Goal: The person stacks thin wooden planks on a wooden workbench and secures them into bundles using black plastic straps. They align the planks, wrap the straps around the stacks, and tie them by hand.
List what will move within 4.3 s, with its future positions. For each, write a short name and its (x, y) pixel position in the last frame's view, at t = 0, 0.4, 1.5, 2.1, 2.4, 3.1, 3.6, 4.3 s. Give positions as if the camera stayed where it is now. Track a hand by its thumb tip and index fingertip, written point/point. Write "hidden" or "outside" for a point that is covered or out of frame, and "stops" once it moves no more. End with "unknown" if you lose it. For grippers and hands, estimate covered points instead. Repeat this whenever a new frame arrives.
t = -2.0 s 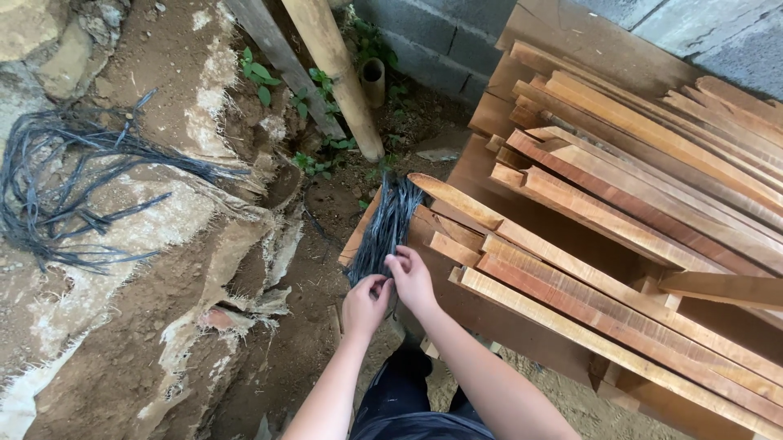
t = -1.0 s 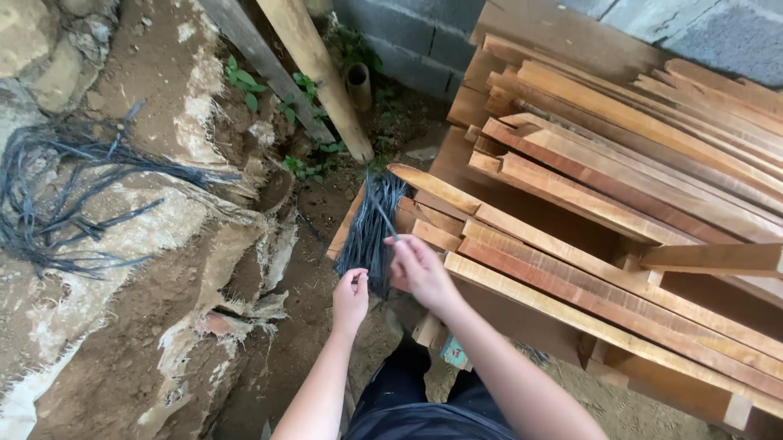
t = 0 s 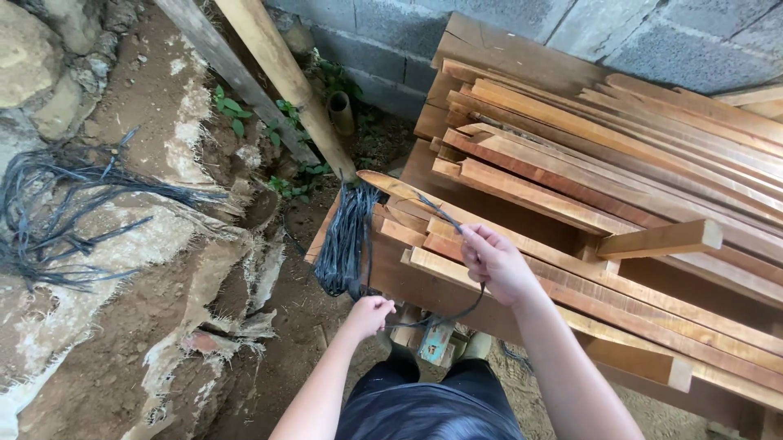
black plastic strap: (481, 291) (499, 277) (546, 286) (561, 294) (550, 302) (585, 306) (574, 285) (556, 253)
left hand: (390, 304)/(392, 313) (386, 315)/(385, 317) (459, 305)/(476, 290) (470, 296)/(477, 288) (474, 305)/(484, 302) (549, 323)/(560, 330) (580, 290)/(579, 291) (586, 241)/(576, 251)
right hand: (466, 230)/(458, 229) (485, 226)/(477, 227) (512, 236)/(504, 244) (514, 241)/(516, 253) (522, 233)/(525, 234) (552, 264)/(555, 260) (590, 252)/(582, 260) (558, 246)/(550, 243)

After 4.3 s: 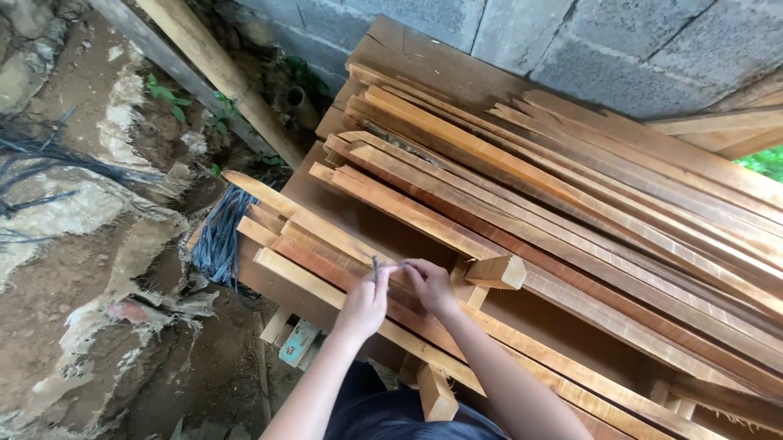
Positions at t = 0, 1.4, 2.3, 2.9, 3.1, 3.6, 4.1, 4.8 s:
black plastic strap: (387, 276) (396, 286) (395, 285) (396, 288) (400, 289) (401, 289) (400, 290) (402, 281)
left hand: (388, 267)/(399, 277) (408, 271)/(404, 271) (402, 276)/(400, 280) (402, 276)/(398, 278) (406, 274)/(402, 276) (406, 269)/(404, 272) (401, 271)/(401, 277) (411, 281)/(408, 279)
right hand: (406, 269)/(401, 265) (414, 261)/(409, 269) (407, 261)/(414, 260) (412, 282)/(411, 285) (420, 286)/(418, 286) (412, 280)/(408, 268) (417, 278)/(409, 273) (416, 265)/(410, 266)

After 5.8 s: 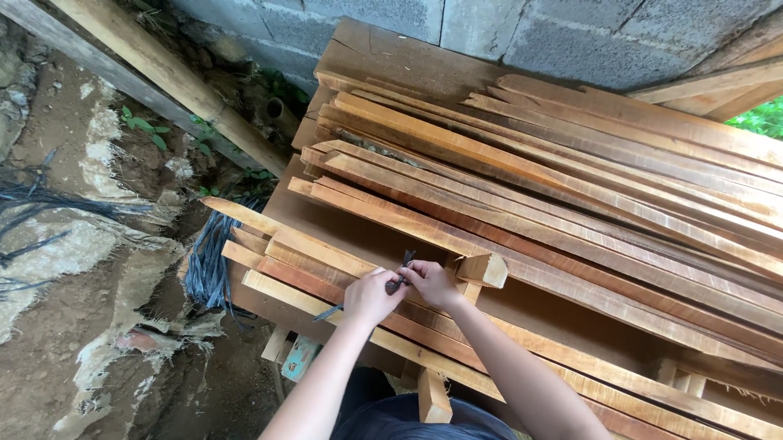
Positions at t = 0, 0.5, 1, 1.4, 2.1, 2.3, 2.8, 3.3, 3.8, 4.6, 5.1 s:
left hand: (403, 291)/(396, 284) (399, 280)/(395, 283) (385, 294)/(377, 314) (382, 283)/(382, 305) (372, 278)/(376, 304) (374, 279)/(378, 306) (378, 286)/(374, 315) (383, 306)/(378, 319) (374, 272)/(373, 278) (392, 278)/(390, 290) (390, 279)/(390, 296)
right hand: (405, 270)/(403, 280) (402, 272)/(401, 279) (404, 262)/(405, 267) (409, 251)/(404, 262) (401, 262)/(398, 269) (405, 259)/(400, 265) stops

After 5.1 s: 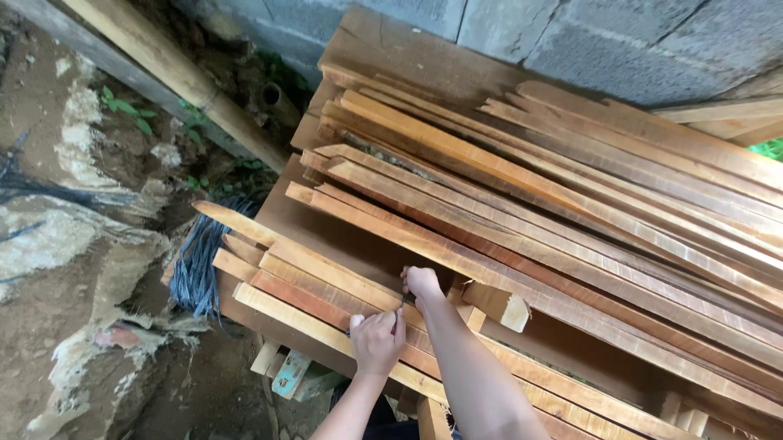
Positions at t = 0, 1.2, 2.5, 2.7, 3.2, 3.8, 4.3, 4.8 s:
black plastic strap: (403, 303) (401, 309) (401, 298) (402, 300) (392, 316) (391, 331) (393, 329) (400, 312)
left hand: (398, 310)/(397, 327) (399, 309)/(398, 332) (398, 305)/(400, 317) (399, 305)/(404, 321) (359, 324)/(358, 362) (366, 367)/(380, 383) (372, 378)/(377, 403) (343, 322)/(336, 337)
right hand: (410, 272)/(403, 276) (401, 281)/(396, 294) (404, 269)/(398, 274) (403, 272)/(398, 277) (409, 269)/(401, 277) (408, 268)/(404, 277) (407, 270)/(402, 279) (409, 262)/(406, 273)

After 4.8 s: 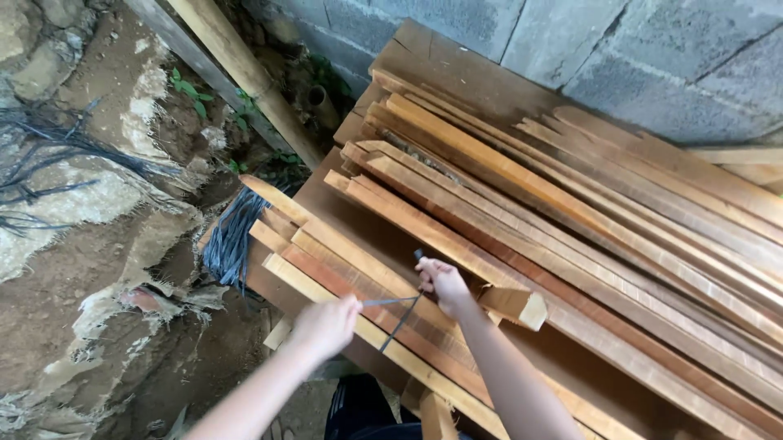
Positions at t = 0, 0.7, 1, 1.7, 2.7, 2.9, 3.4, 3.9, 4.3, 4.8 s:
black plastic strap: (410, 306) (418, 288) (419, 291) (418, 289) (424, 286) (419, 286) stops
left hand: (355, 304)/(347, 319) (417, 252)/(416, 236) (418, 276)/(408, 237) (412, 285)/(412, 286) stops
right hand: (425, 260)/(420, 270) (419, 270)/(416, 284) (419, 268)/(417, 282) (419, 270)/(417, 283) (426, 277)/(426, 279) (419, 280)/(422, 275) (426, 289)/(424, 281) (432, 286)/(425, 285) (429, 293)/(431, 301) (429, 293)/(427, 289)

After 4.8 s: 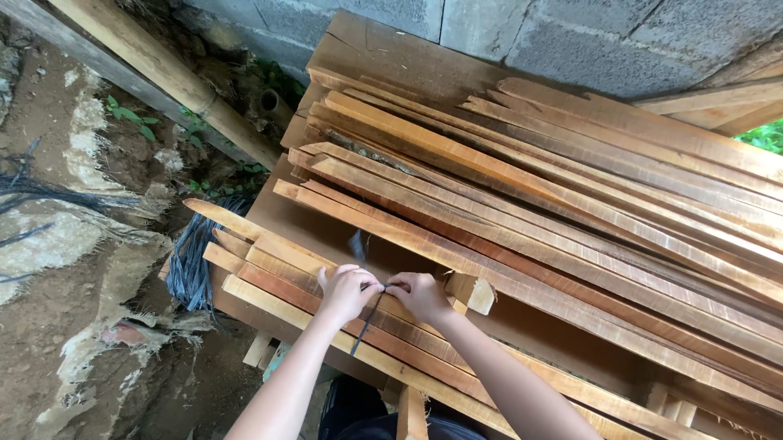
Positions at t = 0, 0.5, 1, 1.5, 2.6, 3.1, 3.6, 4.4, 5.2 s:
left hand: (378, 288)/(378, 289) (362, 272)/(359, 271) (362, 287)/(362, 283) (385, 291)/(382, 289) (353, 326)/(351, 325) (356, 325)/(350, 327) (349, 326)/(332, 312) (386, 286)/(383, 286) (325, 317)/(330, 313)
right hand: (390, 292)/(389, 287) (395, 311)/(404, 315) (395, 312)/(398, 300) (389, 269)/(385, 276) (364, 315)/(382, 292) (373, 290)/(384, 260) (376, 276)/(396, 246) (380, 269)/(381, 277) (362, 304)/(380, 289)

